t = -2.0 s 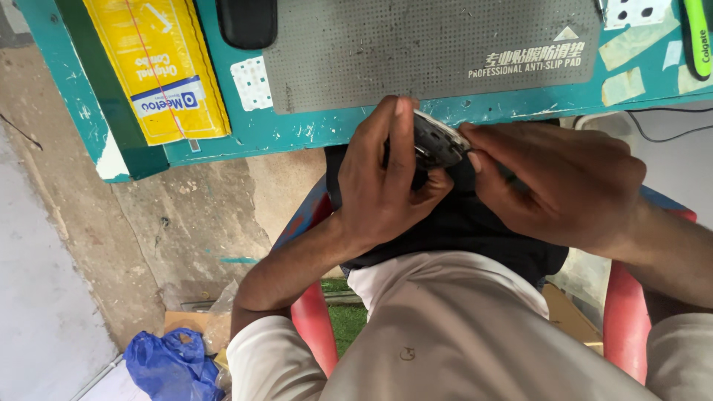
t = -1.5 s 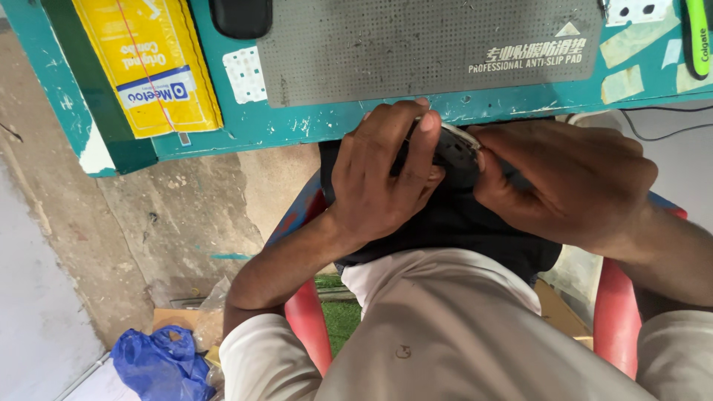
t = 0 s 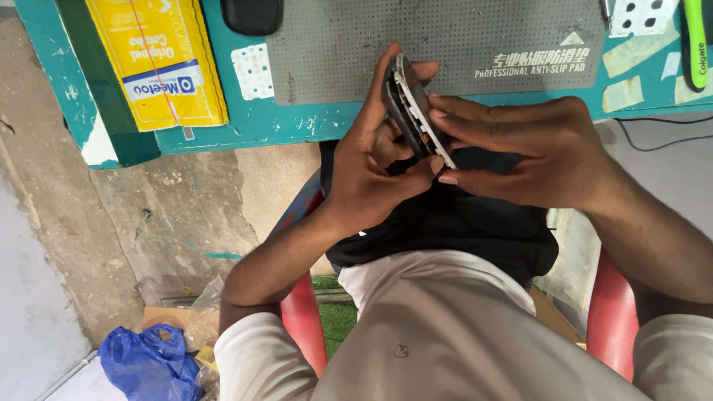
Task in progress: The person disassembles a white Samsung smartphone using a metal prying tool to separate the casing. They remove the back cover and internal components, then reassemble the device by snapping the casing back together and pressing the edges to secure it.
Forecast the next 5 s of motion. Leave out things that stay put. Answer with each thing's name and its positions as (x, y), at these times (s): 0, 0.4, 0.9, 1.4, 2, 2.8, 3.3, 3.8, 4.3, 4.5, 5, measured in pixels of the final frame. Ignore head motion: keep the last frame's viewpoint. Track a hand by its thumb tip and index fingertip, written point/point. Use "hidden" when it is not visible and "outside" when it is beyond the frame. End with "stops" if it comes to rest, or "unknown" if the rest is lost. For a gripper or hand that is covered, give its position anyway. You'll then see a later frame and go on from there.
white Samsung smartphone: (418, 114) (416, 114) (418, 109) (417, 110) (406, 105) (411, 108) (429, 122) (467, 175) (437, 120) (432, 117) (429, 110)
left hand: (436, 162)/(384, 59) (436, 162)/(380, 62) (437, 155)/(372, 59) (432, 156)/(377, 59) (412, 131)/(422, 76) (415, 150)/(402, 53) (398, 136)/(436, 66) (410, 133)/(465, 158) (442, 157)/(411, 77) (434, 149)/(400, 86) (418, 134)/(394, 92)
right hand: (455, 176)/(443, 114) (452, 164)/(439, 107) (453, 164)/(436, 97) (449, 166)/(436, 104) (451, 148)/(446, 114) (462, 148)/(452, 135) (461, 184)/(462, 123) (484, 204)/(463, 126) (466, 166)/(453, 90) (462, 161)/(452, 92) (468, 156)/(454, 102)

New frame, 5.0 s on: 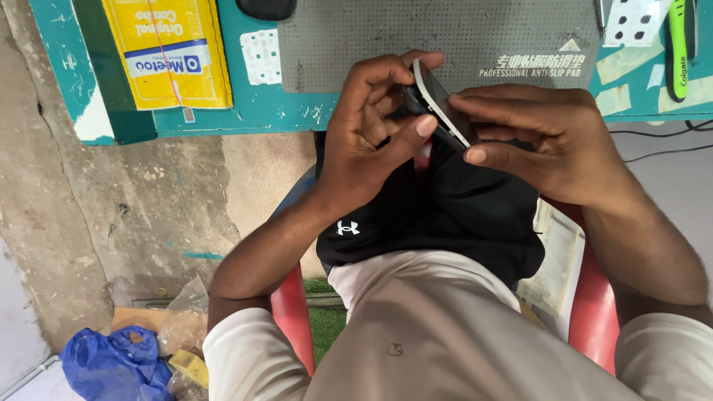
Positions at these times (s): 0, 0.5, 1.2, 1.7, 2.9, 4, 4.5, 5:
white Samsung smartphone: (438, 105) (440, 110) (435, 101) (455, 76) (485, 55) (516, 35) (470, 68) (457, 68)
left hand: (427, 127)/(407, 85) (424, 127)/(404, 85) (405, 108)/(388, 46) (406, 115)/(389, 45) (434, 141)/(401, 37) (420, 121)/(424, 60) (419, 113)/(438, 83) (415, 108)/(425, 92)
right hand: (471, 152)/(461, 100) (479, 155)/(466, 99) (499, 122)/(478, 86) (538, 79)/(508, 68) (511, 84)/(517, 46) (533, 66)/(553, 21) (488, 106)/(516, 64) (498, 103)/(498, 86)

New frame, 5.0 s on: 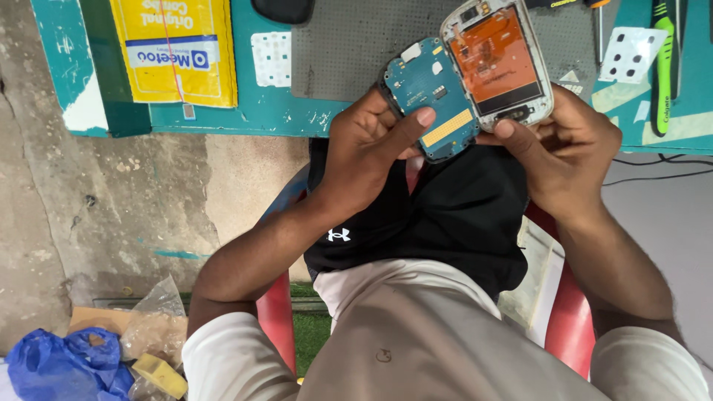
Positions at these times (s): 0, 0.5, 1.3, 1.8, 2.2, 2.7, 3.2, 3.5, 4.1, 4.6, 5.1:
white Samsung smartphone: (466, 80) (463, 78) (474, 84) (471, 84) (471, 87) (448, 85) (321, 32) (335, 33) (378, 47) (399, 64) (418, 73)
left hand: (424, 115)/(432, 100) (421, 113)/(429, 94) (420, 117)/(439, 106) (416, 117)/(435, 100) (416, 122)/(434, 107) (410, 112)/(421, 92) (309, 59)/(321, 44) (322, 57)/(327, 37) (363, 74)/(362, 41) (399, 88)/(401, 76) (406, 100)/(413, 62)
right hand: (502, 117)/(502, 100) (500, 123)/(504, 90) (488, 134)/(518, 79) (491, 137)/(513, 76) (479, 135)/(510, 84) (483, 144)/(498, 89) (466, 106)/(469, 84) (424, 106)/(434, 88) (472, 61)/(483, 59) (467, 70)/(476, 53) (453, 79)/(459, 58)

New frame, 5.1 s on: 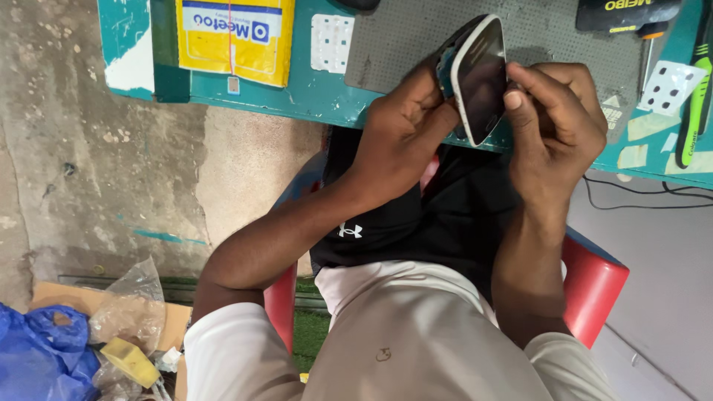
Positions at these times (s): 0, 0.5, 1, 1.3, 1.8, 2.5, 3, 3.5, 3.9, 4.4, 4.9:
white Samsung smartphone: (476, 80) (460, 102) (439, 114) (438, 117) (481, 124) (502, 97) (515, 81) (513, 79) (512, 80) (517, 82) (521, 84)
thin metal prying tool: hidden (518, 148) (515, 122) (516, 117) hidden hidden hidden hidden hidden hidden hidden
left hand: (459, 105)/(472, 69) (445, 114)/(454, 94) (425, 134)/(456, 95) (428, 129)/(441, 115) (459, 125)/(489, 96) (474, 121)/(489, 94) (476, 110)/(485, 74) (470, 107)/(480, 82) (472, 106)/(481, 78) (470, 102)/(476, 72) (467, 107)/(483, 74)
right hand: (506, 91)/(517, 71) (522, 134)/(551, 125) (521, 121)/(543, 121) (529, 113)/(547, 111) (530, 107)/(550, 95) (484, 183)/(486, 173) (561, 117)/(569, 120) (584, 106)/(604, 94) (571, 120)/(590, 116) (572, 121)/(594, 122) (548, 115)/(581, 113)

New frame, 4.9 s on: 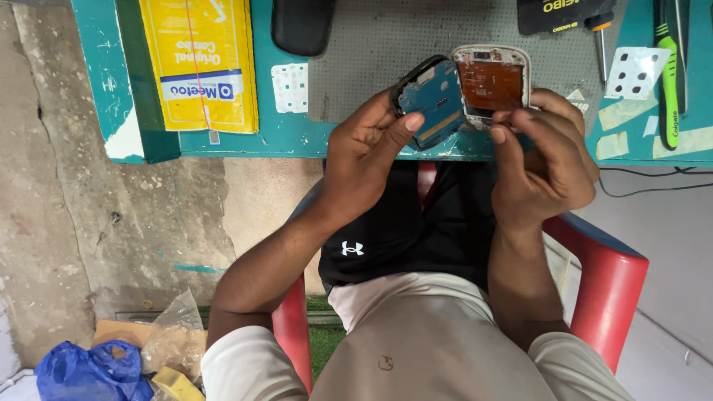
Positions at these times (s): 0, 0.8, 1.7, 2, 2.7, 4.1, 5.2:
white Samsung smartphone: (461, 94) (399, 111) (390, 119) (397, 121) stops
left hand: (412, 122)/(428, 88) (370, 96)/(396, 79) (375, 85)/(419, 60) (377, 90)/(415, 51) (387, 97)/(404, 50) (387, 109)/(399, 60) (387, 110)/(401, 62)
right hand: (496, 119)/(522, 114) (459, 110)/(477, 95) (418, 115)/(429, 98) (427, 114)/(437, 94) (438, 111)/(451, 94) (438, 115)/(451, 92) (438, 115)/(484, 59)

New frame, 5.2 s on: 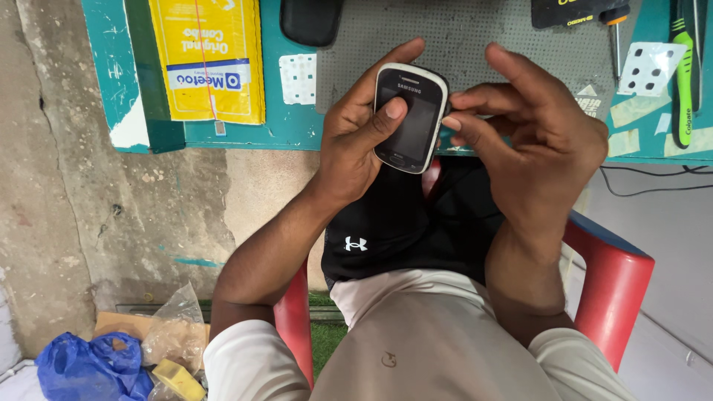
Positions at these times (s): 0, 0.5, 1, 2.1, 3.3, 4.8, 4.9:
white Samsung smartphone: (409, 118) (412, 120) (411, 121) (413, 122) (412, 131) stops
left hand: (395, 105)/(411, 57) (399, 107)/(412, 59) (401, 110)/(413, 62) (402, 113)/(414, 61) (399, 128)/(419, 79) stops
right hand: (447, 111)/(496, 53) (451, 114)/(466, 90) (451, 111)/(467, 91) (458, 117)/(468, 99) (445, 140)/(461, 132) (450, 133)/(472, 123) (449, 132)/(473, 122)

